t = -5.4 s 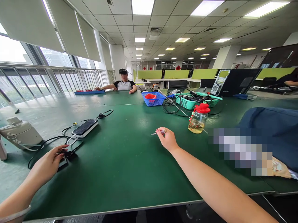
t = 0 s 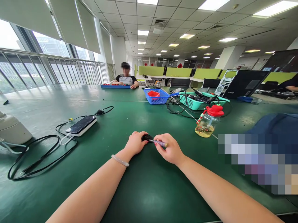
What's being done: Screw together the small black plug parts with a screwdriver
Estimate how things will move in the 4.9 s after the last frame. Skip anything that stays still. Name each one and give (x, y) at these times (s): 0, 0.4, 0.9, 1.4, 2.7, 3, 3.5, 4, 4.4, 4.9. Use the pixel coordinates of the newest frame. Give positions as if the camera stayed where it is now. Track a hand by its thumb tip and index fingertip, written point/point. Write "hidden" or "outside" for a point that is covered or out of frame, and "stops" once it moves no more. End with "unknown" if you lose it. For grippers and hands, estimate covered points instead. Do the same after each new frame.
small screwdriver: (158, 142) (156, 149) (152, 154) (153, 153) (153, 151) stops
right hand: (157, 142)/(154, 141) (153, 148)/(150, 147) (150, 155)/(150, 156) (151, 154)/(150, 155) (151, 152)/(150, 154) (151, 153)/(150, 154) (152, 152)/(148, 152) stops

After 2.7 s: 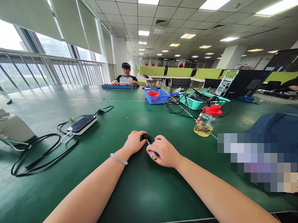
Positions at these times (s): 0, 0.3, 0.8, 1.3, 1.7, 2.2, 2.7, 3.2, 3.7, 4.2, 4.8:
small screwdriver: (151, 150) (151, 150) (151, 148) (151, 149) (151, 149) (151, 148) (152, 148) (152, 148) (152, 147) (152, 148) (154, 144)
right hand: (149, 151)/(148, 152) (149, 151)/(148, 152) (150, 150)/(146, 150) (151, 150)/(146, 149) (151, 150)/(146, 149) (151, 150)/(146, 149) (151, 149)/(148, 149) (151, 149)/(148, 148) (151, 149)/(148, 148) (151, 148)/(147, 148) (150, 146)/(149, 144)

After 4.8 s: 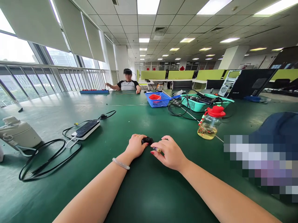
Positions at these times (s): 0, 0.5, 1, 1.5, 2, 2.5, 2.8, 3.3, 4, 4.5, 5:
small screwdriver: (156, 149) (153, 153) (152, 152) (152, 151) (152, 153) (150, 154) (152, 153) (160, 140) (162, 138) (163, 137) (166, 135)
small black plug insert with metal contacts: hidden hidden hidden hidden hidden hidden hidden hidden (148, 137) (149, 138) (158, 141)
right hand: (152, 150)/(152, 148) (152, 154)/(151, 155) (150, 155)/(150, 155) (150, 154)/(149, 155) (150, 156)/(149, 157) (147, 163)/(148, 158) (150, 157)/(151, 159) (162, 136)/(161, 140) (161, 138)/(163, 138) (163, 136)/(164, 136) (165, 134)/(166, 133)

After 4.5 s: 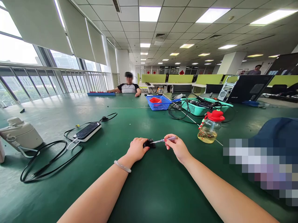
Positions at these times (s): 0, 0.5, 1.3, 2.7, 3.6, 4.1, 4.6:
small screwdriver: (164, 140) (167, 138) (165, 139) (167, 140) (157, 152) (159, 146) (158, 146)
small black plug insert with metal contacts: (151, 141) (160, 144) stops
right hand: (164, 139)/(165, 139) (166, 137)/(167, 136) (166, 136)/(165, 139) (167, 138)/(166, 138) (157, 153)/(153, 153) (158, 146)/(157, 147) (157, 147)/(156, 141)

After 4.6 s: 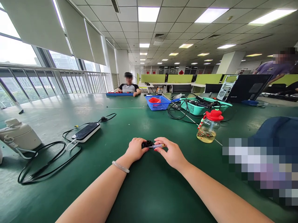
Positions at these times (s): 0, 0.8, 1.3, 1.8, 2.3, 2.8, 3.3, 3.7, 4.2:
small screwdriver: (157, 146) (159, 142) (158, 142) (159, 142) (168, 136) (173, 136) stops
flat black plug cover: (144, 144) (145, 145) (145, 144) (148, 142) (142, 138) (141, 141) (142, 143) hidden hidden
left hand: (147, 149)/(147, 143) (148, 149)/(147, 143) (148, 148)/(148, 142) (148, 144)/(151, 138) (141, 139)/(141, 133) (141, 144)/(140, 140) (140, 143)/(141, 142) (152, 152)/(153, 139) (153, 152)/(154, 142)
right hand: (156, 148)/(154, 142) (162, 143)/(158, 140) (160, 143)/(157, 142) (160, 143)/(157, 142) (172, 135)/(171, 135) (177, 131)/(177, 133) (179, 131)/(179, 133) (177, 131)/(177, 133) (177, 132)/(177, 133)

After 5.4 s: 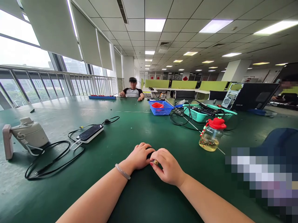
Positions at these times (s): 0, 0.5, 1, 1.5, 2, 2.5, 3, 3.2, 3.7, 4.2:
small screwdriver: (154, 161) (155, 160) (159, 157) (160, 156) (160, 157) (161, 156) (161, 156) (162, 153) (174, 151) (175, 152)
black plug housing block: (149, 155) (150, 154) (151, 154) (151, 153) (150, 154) (151, 154) (151, 154) (151, 154) (147, 152) (106, 166)
left hand: (152, 159)/(156, 152) (152, 159)/(156, 153) (155, 158)/(155, 152) (155, 158)/(156, 151) (155, 157)/(155, 153) (156, 158)/(155, 153) (156, 157)/(155, 153) (154, 158)/(155, 153) (150, 155)/(150, 151) (107, 169)/(110, 165)
right hand: (153, 162)/(151, 163) (154, 160)/(152, 162) (159, 157)/(156, 156) (160, 157)/(157, 156) (161, 156)/(157, 155) (161, 156)/(157, 155) (161, 156)/(158, 155) (163, 151)/(162, 149) (175, 138)/(177, 143) (175, 140)/(177, 142)

